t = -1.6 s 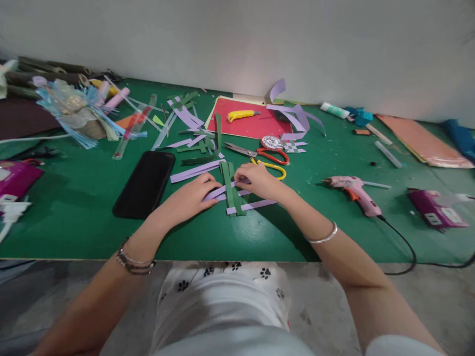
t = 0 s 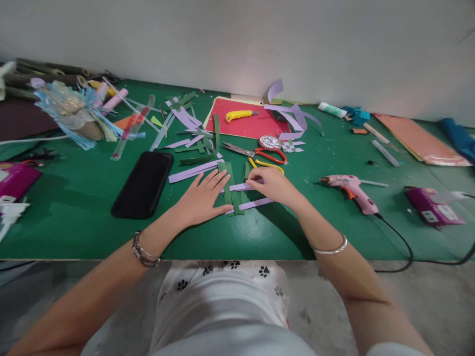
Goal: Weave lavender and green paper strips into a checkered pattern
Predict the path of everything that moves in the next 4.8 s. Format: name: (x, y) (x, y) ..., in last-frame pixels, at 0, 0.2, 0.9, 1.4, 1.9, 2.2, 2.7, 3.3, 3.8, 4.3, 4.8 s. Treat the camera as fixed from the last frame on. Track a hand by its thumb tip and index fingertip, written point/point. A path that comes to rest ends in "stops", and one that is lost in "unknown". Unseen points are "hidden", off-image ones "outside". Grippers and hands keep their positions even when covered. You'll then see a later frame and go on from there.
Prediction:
green paper strip: (246, 170) (246, 170) (246, 170) (246, 170) (246, 170) (246, 170) (246, 170) (245, 173) (248, 179) stops
right hand: (248, 182)/(249, 186) (248, 179)/(250, 185) (256, 190)/(247, 189) (252, 188)/(250, 187) (253, 187)/(247, 184) (253, 175)/(245, 179) (247, 180)/(240, 164) (248, 179)/(237, 164) (247, 177)/(244, 168) (247, 170)/(242, 170) (248, 175)/(255, 184)

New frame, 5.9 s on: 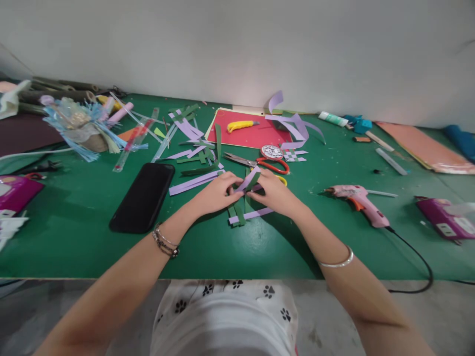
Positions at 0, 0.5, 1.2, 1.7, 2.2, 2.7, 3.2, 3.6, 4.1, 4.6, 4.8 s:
left hand: (242, 193)/(244, 187) (237, 194)/(234, 184) (234, 193)/(235, 193) (241, 199)/(245, 196) (250, 216)/(248, 183) (250, 223)/(253, 187) (241, 226)/(243, 186) (233, 227)/(236, 192) (237, 217)/(235, 201) (234, 213)/(231, 194) (232, 211)/(231, 191)
right hand: (249, 193)/(244, 188) (248, 193)/(249, 191) (247, 190)/(251, 194) (250, 195)/(242, 183) (262, 192)/(247, 174) (267, 194)/(249, 186) (267, 215)/(252, 192) (245, 225)/(234, 193) (243, 217)/(236, 195) (254, 199)/(252, 202) (256, 196)/(251, 199)

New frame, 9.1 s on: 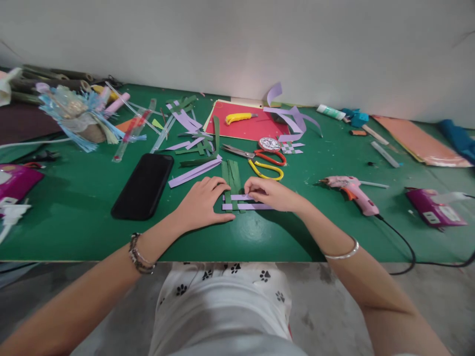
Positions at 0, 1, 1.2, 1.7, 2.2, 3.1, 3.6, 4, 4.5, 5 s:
left hand: (233, 215)/(229, 192) (233, 213)/(238, 192) (233, 212)/(240, 195) (233, 213)/(240, 195) (232, 212)/(240, 194) (232, 209)/(238, 200) (231, 209)/(237, 198) stops
right hand: (251, 195)/(248, 197) (253, 210)/(252, 205) (254, 210)/(254, 209) (250, 211)/(256, 214) (252, 204)/(258, 214) (255, 206)/(254, 203) (256, 204)/(256, 208) (257, 206)/(253, 204) (257, 205)/(255, 209) (249, 199)/(251, 201)

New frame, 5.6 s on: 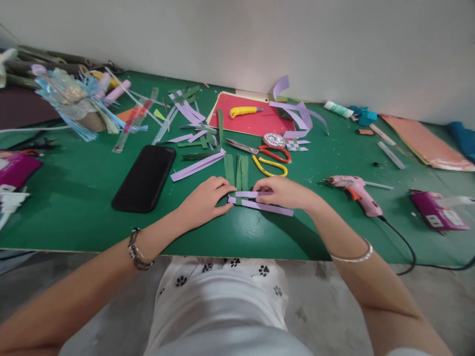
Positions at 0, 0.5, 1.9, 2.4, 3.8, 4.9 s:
left hand: (231, 203)/(235, 192) (234, 204)/(236, 194) (234, 206)/(231, 201) (233, 205)/(231, 195) (237, 207)/(240, 183) (240, 201)/(241, 188)
right hand: (257, 201)/(253, 199) (255, 196)/(256, 198) (259, 207)/(257, 208) (256, 206)/(255, 209) (247, 207)/(244, 194) (259, 190)/(259, 198)

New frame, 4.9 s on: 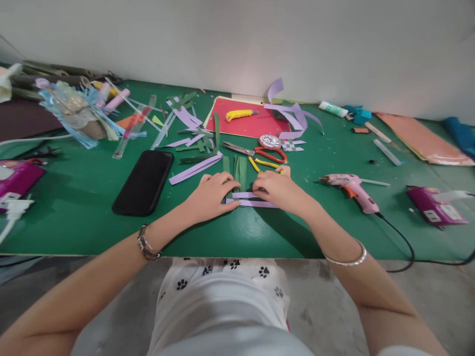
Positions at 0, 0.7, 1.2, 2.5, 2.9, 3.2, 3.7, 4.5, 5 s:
left hand: (238, 201)/(238, 189) (234, 204)/(237, 186) (234, 206)/(235, 187) (234, 194)/(236, 198) (236, 201)/(242, 198) (236, 199)/(238, 202) (237, 198)/(241, 199) (236, 193)/(233, 198) (232, 192)/(233, 195)
right hand: (256, 190)/(257, 199) (255, 191)/(261, 199) (238, 185)/(244, 188) (248, 178)/(260, 188) (251, 188)/(245, 185) (246, 186)/(237, 183) (248, 185)/(241, 183) (253, 185)/(247, 187) (261, 182)/(261, 192)

